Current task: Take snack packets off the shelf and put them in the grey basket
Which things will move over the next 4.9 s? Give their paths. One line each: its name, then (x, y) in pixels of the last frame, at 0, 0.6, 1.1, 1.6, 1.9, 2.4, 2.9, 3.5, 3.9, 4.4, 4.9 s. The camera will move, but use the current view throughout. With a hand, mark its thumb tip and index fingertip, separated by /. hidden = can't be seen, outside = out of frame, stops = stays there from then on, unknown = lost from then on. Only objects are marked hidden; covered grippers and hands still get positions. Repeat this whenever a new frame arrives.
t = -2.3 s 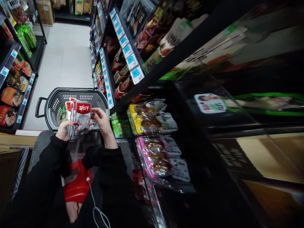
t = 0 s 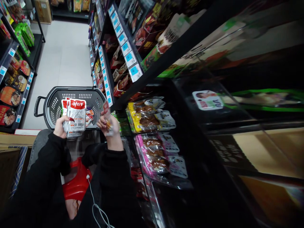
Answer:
red and white snack packet: hidden hidden (85, 117) (102, 114) (102, 114) (99, 115) (101, 115) hidden hidden hidden hidden
red and white snack packet: hidden hidden hidden hidden hidden hidden hidden hidden hidden (90, 117) (96, 116)
left hand: (70, 119)/(74, 109) (73, 121)/(77, 111) (78, 121)/(81, 115) (72, 118)/(76, 110) (71, 118)/(76, 110) (71, 118)/(78, 109) (71, 117)/(77, 109) (72, 118)/(76, 109) (75, 120)/(79, 112) stops
right hand: (104, 113)/(103, 115) (97, 107)/(96, 109) (90, 110)/(92, 112) (110, 106)/(111, 110) (111, 107)/(111, 111) (106, 107)/(108, 111) (109, 107)/(109, 110) (92, 111)/(92, 110) (82, 116)/(89, 113) (96, 108)/(99, 110) (103, 107)/(105, 109)

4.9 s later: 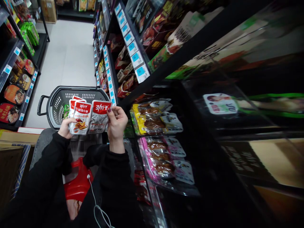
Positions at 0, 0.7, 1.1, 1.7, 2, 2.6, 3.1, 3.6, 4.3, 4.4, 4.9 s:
red and white snack packet: (100, 117) (100, 116) (100, 116) (118, 120) (102, 119) hidden hidden hidden hidden hidden hidden
red and white snack packet: hidden hidden hidden hidden hidden hidden (98, 112) (99, 116) (111, 120) (108, 119) hidden
right hand: (108, 108)/(110, 109) (108, 108)/(111, 110) (108, 107)/(112, 109) (113, 111)/(108, 110) (110, 114)/(110, 111) (87, 114)/(91, 113) (103, 108)/(105, 109) (104, 108)/(106, 111) (112, 109)/(110, 114) (113, 111)/(112, 114) (97, 110)/(98, 110)

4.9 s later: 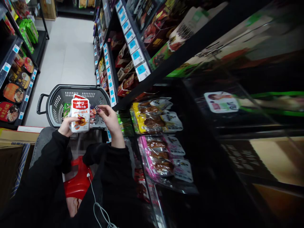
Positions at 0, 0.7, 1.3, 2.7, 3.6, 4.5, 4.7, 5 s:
stack of red and white snack packets: (80, 114) (71, 110) (71, 110) (75, 112) stops
red and white snack packet: hidden (114, 108) (110, 108) (100, 114) hidden hidden hidden hidden
red and white snack packet: hidden hidden hidden hidden (102, 113) (112, 118) (105, 114) (102, 120)
left hand: (81, 120)/(88, 110) (74, 114)/(80, 104) (73, 114)/(81, 104) (78, 117)/(84, 105) (80, 115)/(85, 108) (79, 116)/(85, 107) (79, 115)/(84, 105) (78, 113)/(84, 105)
right hand: (98, 109)/(98, 108) (119, 104)/(120, 107) (116, 105)/(118, 108) (109, 110)/(108, 110) (110, 105)/(111, 109) (115, 105)/(114, 109) (115, 106)/(114, 110) (109, 111)/(108, 114)

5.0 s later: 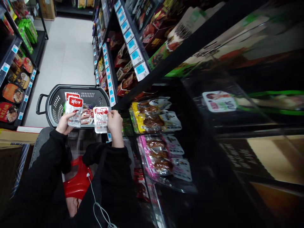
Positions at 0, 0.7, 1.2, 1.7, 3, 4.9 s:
stack of red and white snack packets: (74, 110) (86, 112) (76, 106) (76, 106) (76, 107) hidden
red and white snack packets: hidden hidden (102, 116) (102, 117) (99, 110) hidden
left hand: (77, 113)/(83, 105) (86, 116)/(88, 110) (78, 110)/(83, 106) stops
right hand: (108, 111)/(107, 114) (89, 111)/(91, 112) (108, 106)/(108, 110) (107, 108)/(108, 111) (107, 109)/(109, 111) outside

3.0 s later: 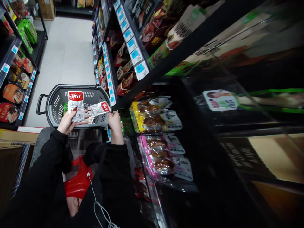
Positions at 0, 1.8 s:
right hand: (107, 109)/(109, 111) outside

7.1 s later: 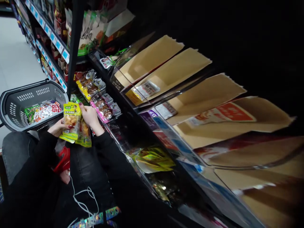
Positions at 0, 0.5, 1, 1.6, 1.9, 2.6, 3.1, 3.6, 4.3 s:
bunch of yellow snack packets: (72, 123) (68, 124) (63, 119) (63, 122) (66, 123) (68, 122) (69, 122) (22, 111) (17, 110)
yellow snack packet: hidden hidden hidden hidden hidden (87, 118) (84, 121) (59, 95) (70, 99)
left hand: (72, 127)/(73, 119) (70, 125)/(70, 119) (65, 120)/(66, 118) (64, 116)/(68, 120) (70, 125)/(70, 120) (73, 125)/(74, 120) (69, 123)/(71, 117) (21, 113)/(18, 105) (16, 113)/(12, 106)
right hand: (80, 103)/(82, 115) (78, 113)/(76, 116) (93, 110)/(89, 117) (67, 100)/(64, 103) (72, 101)/(69, 101) (74, 97)/(73, 97) (81, 118)/(87, 116) (58, 91)/(62, 90) (63, 93)/(61, 98)

